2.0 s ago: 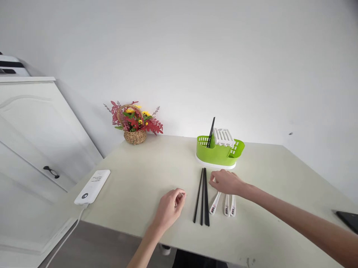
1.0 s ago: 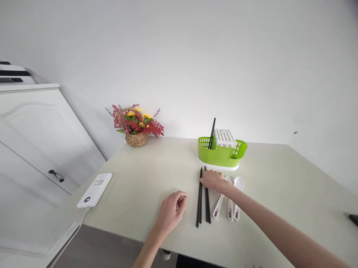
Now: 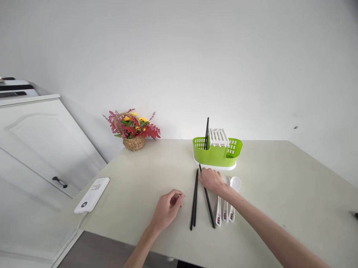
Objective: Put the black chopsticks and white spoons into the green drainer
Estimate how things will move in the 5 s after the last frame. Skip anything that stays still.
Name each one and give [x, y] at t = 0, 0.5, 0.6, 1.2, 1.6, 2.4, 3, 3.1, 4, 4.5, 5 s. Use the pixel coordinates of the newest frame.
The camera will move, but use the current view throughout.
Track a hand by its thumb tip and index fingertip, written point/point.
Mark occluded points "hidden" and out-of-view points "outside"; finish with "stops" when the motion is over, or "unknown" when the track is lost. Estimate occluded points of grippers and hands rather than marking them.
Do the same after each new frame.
pair of black chopsticks: [207, 197] [192, 190] [190, 183] [194, 126] [192, 113] [204, 135] stops
pair of black chopsticks: [195, 199] [195, 199] [195, 199] [195, 199] [195, 199] [195, 199] [195, 199] [193, 201] [178, 186] [192, 185] [195, 179]
left hand: [184, 195]/[185, 199] [187, 155]/[190, 159] [186, 152]/[189, 155] [183, 100]/[183, 102] [185, 94]/[184, 95] [198, 127]/[194, 126] [196, 191]/[193, 188] [195, 192]/[196, 188] [181, 186]/[183, 187] [190, 174]/[191, 174] [196, 171]/[196, 173]
right hand: [199, 177]/[202, 175] [187, 164]/[187, 169] [185, 161]/[187, 166] [196, 130]/[204, 143] [231, 117]/[231, 124] [221, 123]/[221, 129] [255, 206]/[256, 214] [257, 213]/[259, 222] [197, 205]/[198, 209] [203, 204]/[195, 212] [205, 196]/[196, 201]

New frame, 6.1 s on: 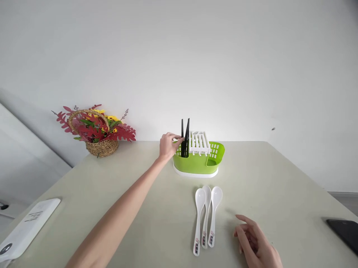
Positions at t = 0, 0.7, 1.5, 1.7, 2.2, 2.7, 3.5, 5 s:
white spoon: [214, 213] [214, 213] [233, 207] [216, 159] [176, 150] [180, 159] stops
white spoon: [199, 217] [199, 217] [199, 217] [199, 217] [199, 217] [199, 217] [199, 217] [187, 199]
left hand: [185, 138]/[183, 139] [153, 175]/[156, 180] [152, 190]/[155, 197] [153, 190]/[155, 197] [154, 191]/[156, 199] [154, 192]/[157, 200] [155, 192]/[157, 199] [179, 173]/[176, 186]

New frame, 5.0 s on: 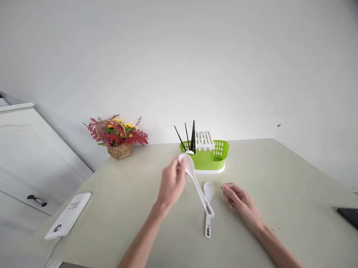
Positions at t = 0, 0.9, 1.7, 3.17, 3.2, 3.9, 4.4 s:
white spoon: [195, 181] [179, 146] [183, 151] stops
white spoon: [209, 207] [209, 207] [209, 207] [157, 129] [160, 130] [178, 147] [229, 139]
left hand: [187, 161]/[186, 172] [174, 147]/[178, 145] [172, 156]/[172, 148] [150, 124]/[149, 123] [152, 125]/[152, 123] [173, 146]/[181, 145] [162, 167]/[164, 169]
right hand: [224, 187]/[223, 195] [220, 187]/[219, 194] [219, 187]/[219, 194] [219, 188]/[220, 195] [219, 188]/[220, 195] [220, 187]/[220, 196] [221, 189]/[221, 185]

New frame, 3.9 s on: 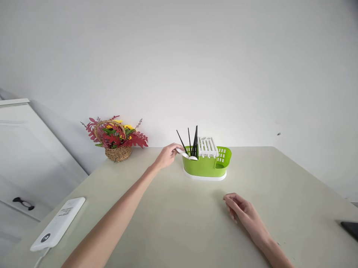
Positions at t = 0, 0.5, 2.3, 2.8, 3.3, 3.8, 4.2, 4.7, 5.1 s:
green plastic utensil drainer: [205, 162] [205, 162] hidden [251, 158] stops
white spoon: [181, 152] [232, 145] stops
left hand: [176, 150]/[184, 150] [163, 172]/[165, 174] [161, 186]/[166, 187] [163, 185]/[167, 187] [164, 185]/[168, 188] [165, 186]/[170, 189] [168, 189]/[172, 190] [167, 188]/[173, 189] [166, 187]/[172, 189]
right hand: [226, 196]/[225, 205] [225, 198]/[225, 193] unknown

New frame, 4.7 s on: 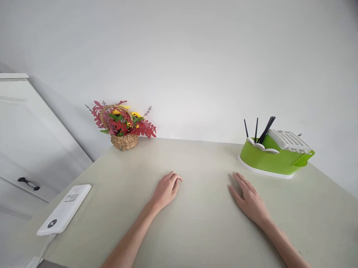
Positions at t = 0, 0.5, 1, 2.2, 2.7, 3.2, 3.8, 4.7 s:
green plastic utensil drainer: [274, 156] [274, 156] [249, 159] [206, 175] [206, 178] stops
bundle of black chopsticks: hidden hidden hidden [188, 149] [184, 144] [129, 152] [123, 193] [123, 204]
right hand: [232, 187]/[233, 175] [282, 174]/[301, 165] [248, 180]/[256, 163] [218, 198]/[213, 178] [220, 200]/[212, 178] [248, 208]/[244, 189] [251, 207]/[245, 200] [251, 210]/[244, 204]

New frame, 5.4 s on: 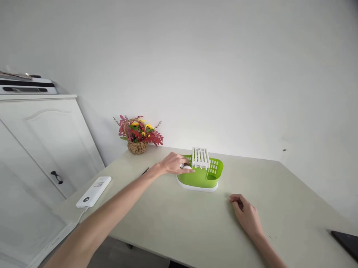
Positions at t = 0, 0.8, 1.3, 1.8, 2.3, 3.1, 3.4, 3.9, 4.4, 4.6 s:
white spoon: [186, 167] [187, 160] [168, 140] [156, 171] [156, 178] [158, 180] stops
white spoon: hidden hidden [166, 142] [154, 174] [153, 183] [153, 187] stops
white spoon: hidden hidden [165, 143] [153, 171] [154, 178] [157, 178] stops
left hand: [193, 172]/[188, 169] [192, 165]/[187, 163] [164, 132]/[162, 142] [161, 164]/[151, 168] [164, 175]/[155, 175] [166, 175]/[158, 178] [166, 175]/[159, 177] [162, 165]/[159, 167] [194, 150]/[193, 148] [214, 163]/[209, 153]

